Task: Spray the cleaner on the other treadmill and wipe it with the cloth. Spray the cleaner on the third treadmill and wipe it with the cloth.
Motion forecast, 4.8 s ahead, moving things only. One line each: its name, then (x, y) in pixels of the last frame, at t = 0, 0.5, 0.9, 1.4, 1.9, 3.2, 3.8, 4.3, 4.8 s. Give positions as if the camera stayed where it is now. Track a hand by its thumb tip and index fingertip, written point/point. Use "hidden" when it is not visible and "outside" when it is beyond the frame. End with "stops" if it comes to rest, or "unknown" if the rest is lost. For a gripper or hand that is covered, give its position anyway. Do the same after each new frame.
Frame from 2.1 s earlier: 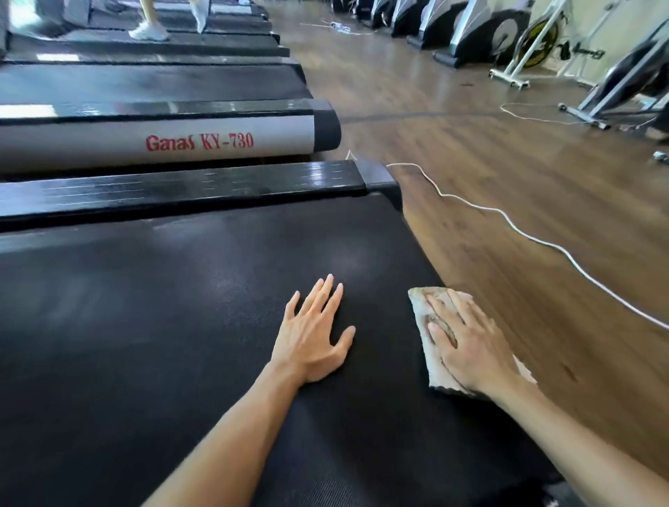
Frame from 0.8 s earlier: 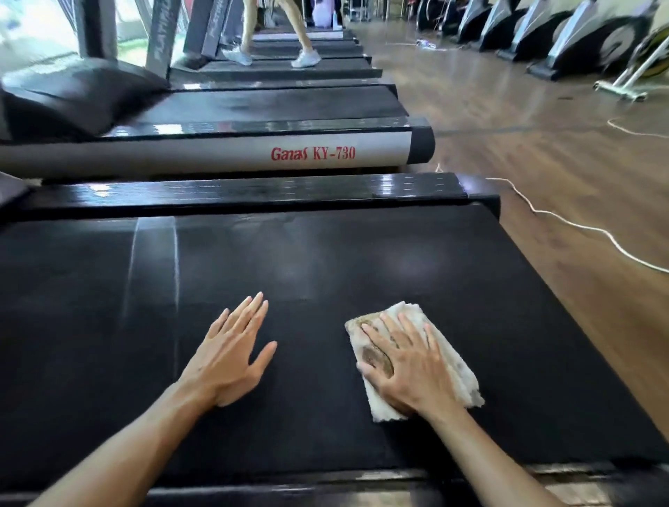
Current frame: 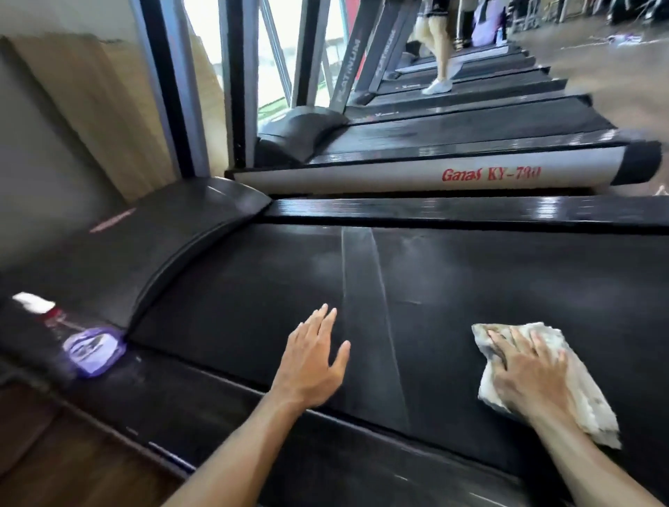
white cleaning cloth: (541, 381) (341, 345) (240, 333) (222, 333) (226, 340) hidden hidden hidden hidden
spray bottle of purple cleaner: (77, 340) (77, 340) (77, 340) (75, 334) (112, 336) hidden hidden hidden hidden
left hand: (347, 339)/(332, 304) (149, 334)/(135, 309) (124, 345)/(103, 327) (86, 315)/(38, 318) (88, 294)/(92, 305) unknown
right hand: (495, 357)/(491, 352) (301, 342)/(304, 329) (204, 340)/(203, 326) (188, 340)/(202, 323) (197, 335)/(214, 326) unknown

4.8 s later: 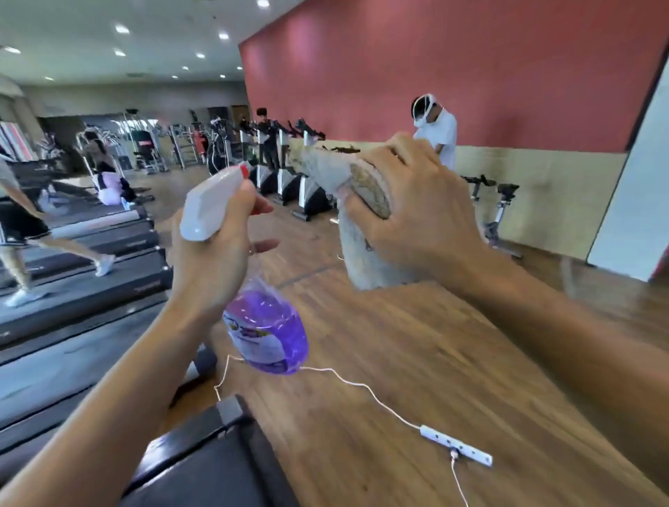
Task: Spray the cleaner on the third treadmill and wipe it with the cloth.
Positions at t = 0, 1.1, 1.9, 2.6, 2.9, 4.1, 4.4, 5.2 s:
white cleaning cloth: (366, 217) (392, 267) (307, 237) (234, 227) (208, 229) (111, 250) (79, 259) outside
spray bottle of purple cleaner: (251, 291) (350, 279) (293, 262) (220, 242) (197, 235) (105, 268) (68, 281) outside
left hand: (245, 181)/(265, 201) (337, 251)/(343, 258) (270, 255)/(273, 257) (204, 236)/(205, 242) (180, 231)/(181, 235) (78, 266)/(83, 270) (38, 282)/(41, 280) outside
right hand: (346, 186)/(361, 165) (386, 256)/(385, 254) (299, 230)/(297, 233) (227, 220)/(226, 226) (201, 223)/(200, 228) (102, 247)/(103, 248) (69, 255)/(68, 257) outside

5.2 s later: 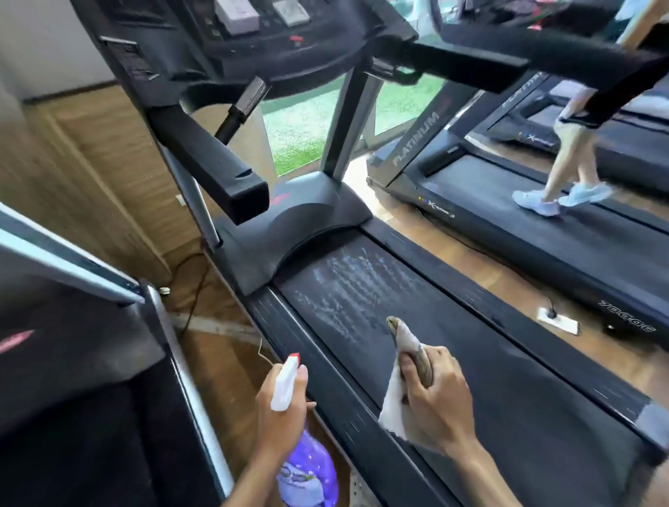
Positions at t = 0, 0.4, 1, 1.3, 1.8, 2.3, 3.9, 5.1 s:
white cleaning cloth: (406, 383) (398, 312) (383, 292) (371, 303) (403, 340) (475, 384) (448, 382) (350, 320)
spray bottle of purple cleaner: (300, 447) (306, 381) (298, 347) (296, 334) (327, 357) (366, 388) (352, 375) hidden
left hand: (300, 365)/(304, 359) (302, 305)/(297, 299) (307, 283)/(311, 281) (312, 281)/(315, 277) (348, 317)/(347, 324) (406, 357)/(394, 362) (366, 341)/(366, 344) unknown
right hand: (407, 357)/(407, 357) (395, 293)/(396, 295) (384, 276)/(388, 281) (374, 287)/(378, 292) (405, 326)/(408, 330) (481, 369)/(481, 379) (450, 368)/(456, 371) (348, 312)/(357, 311)

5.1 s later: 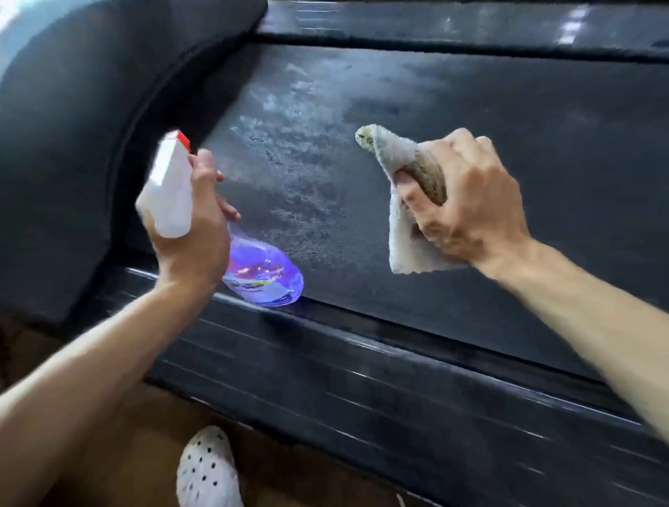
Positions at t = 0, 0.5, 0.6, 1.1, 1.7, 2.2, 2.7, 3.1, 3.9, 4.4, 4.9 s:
white cleaning cloth: (414, 201) (244, 182) (231, 184) (160, 215) (143, 196) (257, 247) (283, 240) (285, 242) (280, 237) (268, 235) (259, 236)
right hand: (399, 176)/(417, 163) (218, 162)/(246, 150) (204, 164)/(232, 150) (115, 196)/(162, 180) (74, 166)/(149, 140) (233, 232)/(256, 193) (242, 231)/(266, 210) (247, 237)/(263, 205) (236, 234)/(242, 200) (227, 234)/(232, 202) (221, 239)/(223, 210)

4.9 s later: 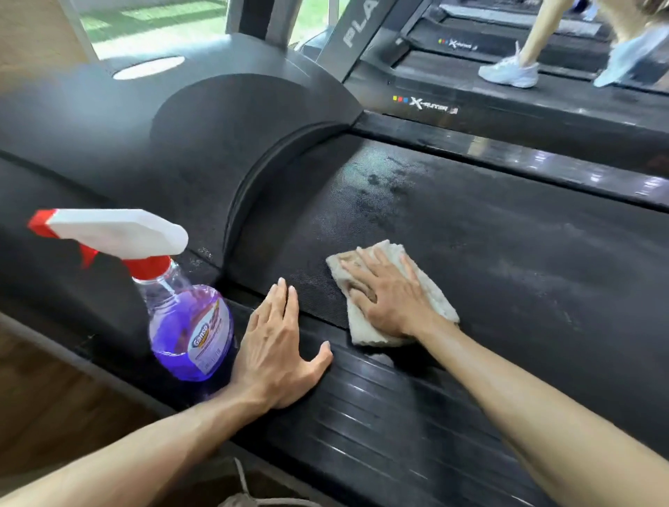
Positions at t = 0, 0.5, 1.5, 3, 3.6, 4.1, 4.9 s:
white cleaning cloth: (387, 293) (365, 280) (337, 268) (312, 244) (299, 257) (367, 249) (389, 282)
left hand: (331, 343)/(292, 280) (318, 339)/(261, 287) (319, 338)/(256, 283) (320, 338)/(251, 284) (320, 341)/(252, 285) (320, 340)/(264, 286) (326, 292)/(296, 253)
right hand: (353, 288)/(343, 261) (325, 273)/(329, 243) (299, 260)/(301, 236) (278, 241)/(267, 227) (267, 261)/(246, 244) (331, 238)/(343, 214) (360, 266)/(356, 241)

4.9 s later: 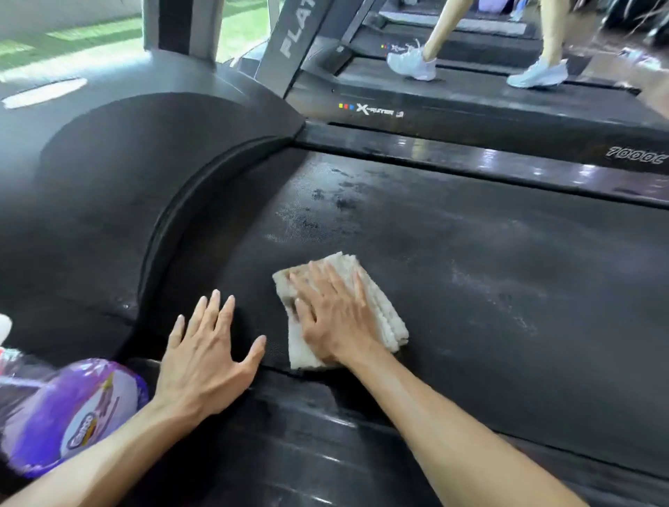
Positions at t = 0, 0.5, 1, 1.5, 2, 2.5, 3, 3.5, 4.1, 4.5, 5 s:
white cleaning cloth: (337, 310) (344, 318) (355, 294) (357, 317) (333, 283) (331, 289) (329, 293) (312, 282) (321, 267) (292, 278) (268, 267)
left hand: (260, 337)/(228, 291) (261, 334)/(228, 293) (256, 337)/(228, 294) (260, 335)/(229, 292) (259, 346)/(233, 309) (258, 339)/(233, 298) (258, 336)/(232, 293) (258, 334)/(229, 288) (257, 334)/(229, 291) (257, 336)/(228, 292) (259, 338)/(228, 298)
right hand: (302, 297)/(297, 268) (305, 306)/(299, 275) (316, 284)/(312, 255) (313, 304)/(313, 271) (291, 268)/(302, 240) (290, 278)/(296, 250) (288, 285)/(291, 256) (273, 276)/(271, 250) (287, 262)/(284, 241) (251, 279)/(246, 255) (229, 275)/(221, 253)

